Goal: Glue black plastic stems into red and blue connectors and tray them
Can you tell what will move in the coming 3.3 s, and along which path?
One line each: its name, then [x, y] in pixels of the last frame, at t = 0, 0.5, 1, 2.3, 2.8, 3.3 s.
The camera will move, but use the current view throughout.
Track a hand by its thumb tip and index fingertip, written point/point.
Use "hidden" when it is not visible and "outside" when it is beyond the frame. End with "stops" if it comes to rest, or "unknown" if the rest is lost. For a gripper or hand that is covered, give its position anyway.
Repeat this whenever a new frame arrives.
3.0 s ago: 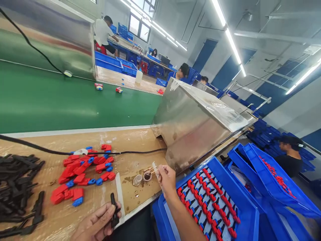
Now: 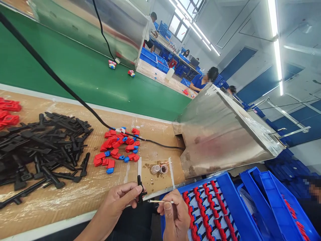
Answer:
black plastic stem: [140, 189] [138, 190] [136, 187] [144, 204] [155, 203] [149, 200]
thin glue applicator stick: [160, 202] [160, 201] [173, 188] [163, 164] stops
left hand: [144, 185]/[140, 199] [142, 186]/[136, 201] [139, 182]/[135, 197] [146, 210]/[133, 225] [127, 193]/[119, 209] [109, 191]/[106, 214]
right hand: [167, 203]/[160, 205] [168, 201]/[159, 206] [178, 191]/[172, 191] [147, 199]/[137, 200] [158, 197]/[152, 201] [156, 191]/[151, 196]

